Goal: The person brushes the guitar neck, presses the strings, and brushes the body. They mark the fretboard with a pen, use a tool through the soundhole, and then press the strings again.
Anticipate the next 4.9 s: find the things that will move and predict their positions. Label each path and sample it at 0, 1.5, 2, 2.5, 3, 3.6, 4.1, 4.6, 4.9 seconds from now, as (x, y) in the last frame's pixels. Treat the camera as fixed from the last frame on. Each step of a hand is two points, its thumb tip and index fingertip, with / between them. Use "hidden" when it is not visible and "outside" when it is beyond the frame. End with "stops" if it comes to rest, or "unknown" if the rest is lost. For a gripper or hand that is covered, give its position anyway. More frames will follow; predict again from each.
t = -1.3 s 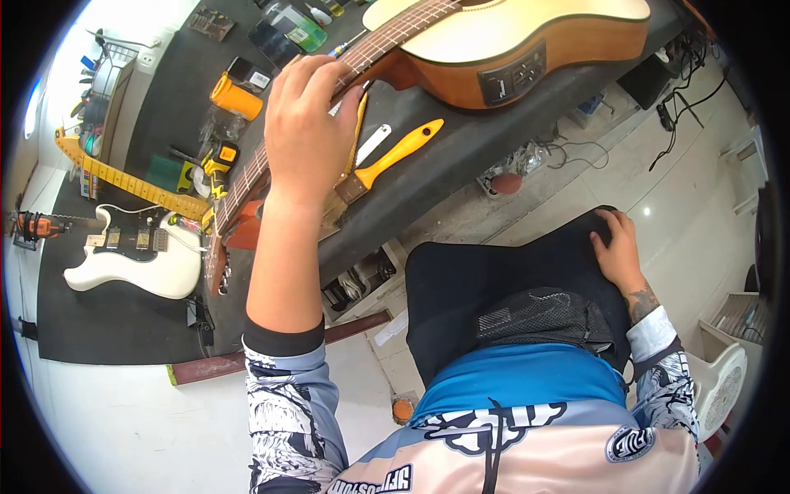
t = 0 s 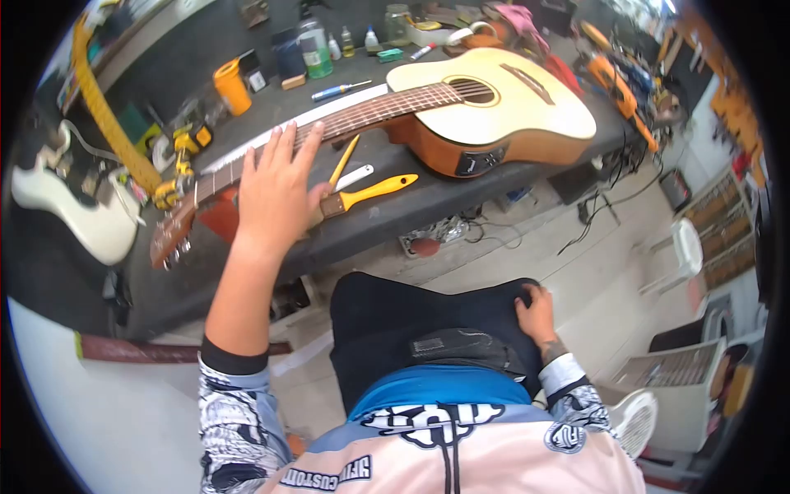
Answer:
blue-handled truss rod wrench: (338, 90) (338, 90) (338, 90) (333, 69) (510, 26) (466, 48) (462, 52) (456, 52) (456, 52)
left hand: (318, 182)/(316, 127) (284, 236)/(259, 218) (281, 240)/(253, 224) (278, 237)/(249, 220) (446, 114)/(427, 81) (476, 105)/(447, 79) stops
right hand: (518, 301)/(525, 286) (426, 116)/(422, 111) (363, 74)/(360, 71) (345, 63)/(340, 57) (507, 21)/(500, 15) (482, 45)/(466, 34) (480, 52)/(465, 44) (473, 51)/(459, 45) (470, 47)/(458, 39)

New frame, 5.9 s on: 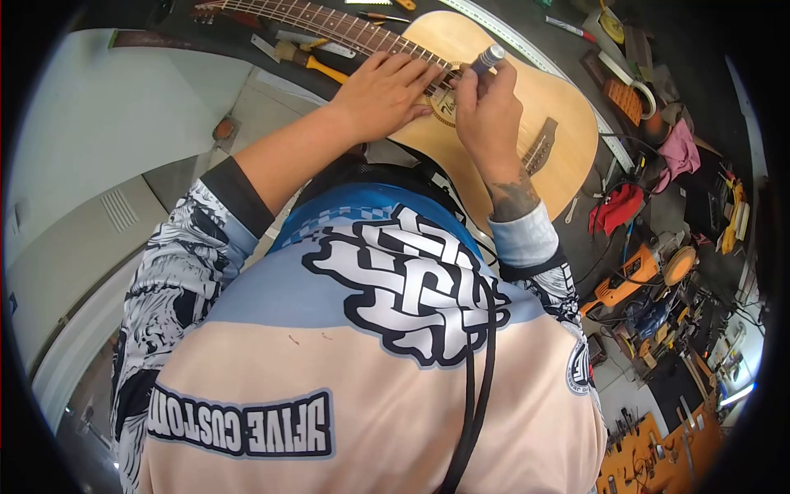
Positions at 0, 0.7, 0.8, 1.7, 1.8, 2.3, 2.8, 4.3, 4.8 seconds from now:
blue-handled truss rod wrench: (481, 65) (469, 77) (468, 80) (452, 103) (454, 107) hidden hidden hidden (481, 114)
left hand: (427, 109)/(439, 67) (425, 108)/(437, 68) (425, 108)/(436, 67) (425, 109)/(437, 67) (425, 112)/(439, 70) (436, 113)/(436, 79) (429, 91)/(432, 80) (429, 99)/(432, 87) (419, 121)/(429, 76)
right hand: (462, 72)/(483, 60) (457, 85)/(468, 68) (456, 86)/(465, 71) (457, 108)/(448, 86) (458, 112)/(448, 88) (450, 91)/(447, 74) unknown

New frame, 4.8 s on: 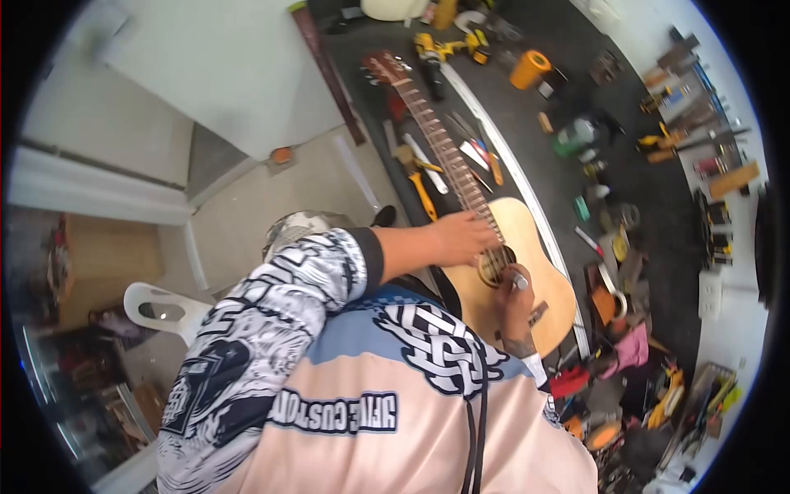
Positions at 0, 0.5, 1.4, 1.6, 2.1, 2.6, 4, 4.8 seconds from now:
blue-handled truss rod wrench: (517, 280) (564, 240) (511, 160) stops
left hand: (474, 266)/(497, 240) (462, 246)/(488, 222) (405, 119)/(421, 100) (408, 125)/(424, 111) (394, 121)/(409, 99) (393, 129)/(411, 114) (413, 137)/(429, 129) (400, 123)/(422, 117)
right hand: (510, 275)/(512, 266) (545, 232)/(558, 226) (538, 173)/(552, 172) (487, 209)/(502, 199) (464, 206)/(474, 190) (469, 206)/(480, 190) stops

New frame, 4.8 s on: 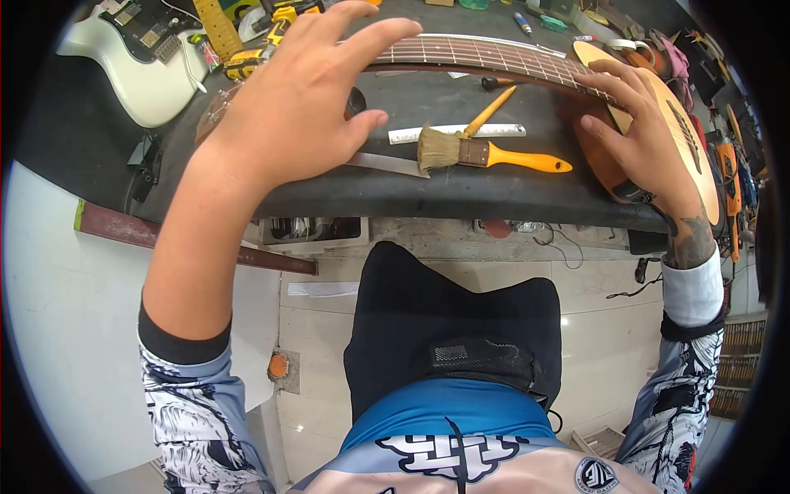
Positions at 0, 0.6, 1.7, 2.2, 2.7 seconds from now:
left hand: (372, 102)/(417, 28) (338, 100)/(388, 5) (382, 115)/(413, 43) (382, 110)/(415, 42) (381, 107)/(413, 40)

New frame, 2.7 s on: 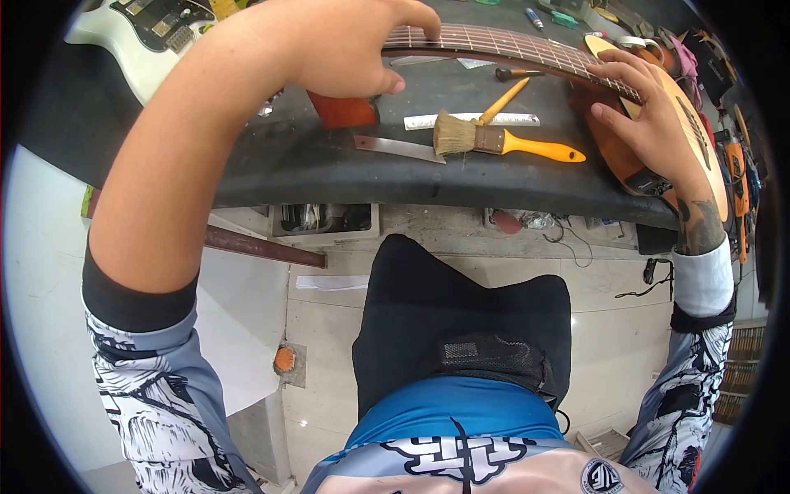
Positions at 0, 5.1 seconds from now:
left hand: (401, 88)/(431, 27) (366, 43)/(440, 7)

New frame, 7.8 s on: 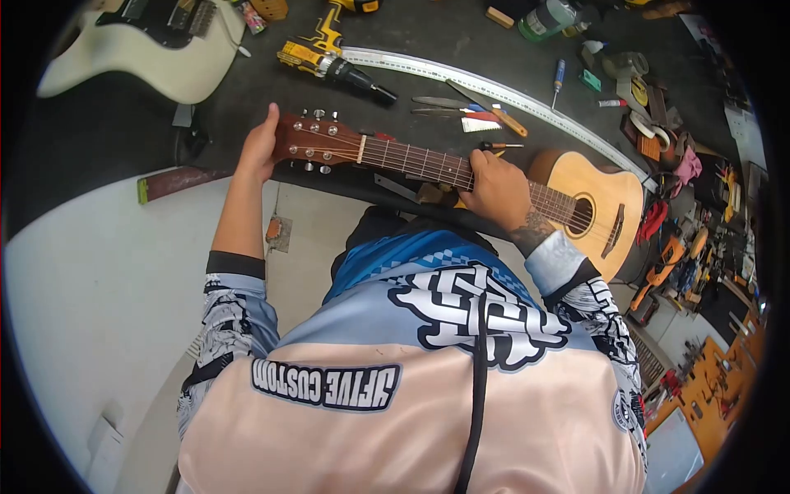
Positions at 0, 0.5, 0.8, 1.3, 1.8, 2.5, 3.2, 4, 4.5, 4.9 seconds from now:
left hand: (271, 105)/(290, 120) (278, 101)/(291, 125) (277, 102)/(292, 126) (277, 101)/(292, 125) (276, 104)/(289, 128) (277, 102)/(291, 125) (410, 189)/(424, 176) (406, 206)/(427, 211) (424, 203)/(445, 202) (423, 187)/(448, 189)
right hand: (465, 187)/(477, 167) (466, 189)/(477, 168) (466, 191)/(477, 169) (467, 190)/(478, 170) (467, 191)/(477, 170) (467, 189)/(477, 169) (537, 231)/(541, 215) (524, 230)/(528, 219) stops

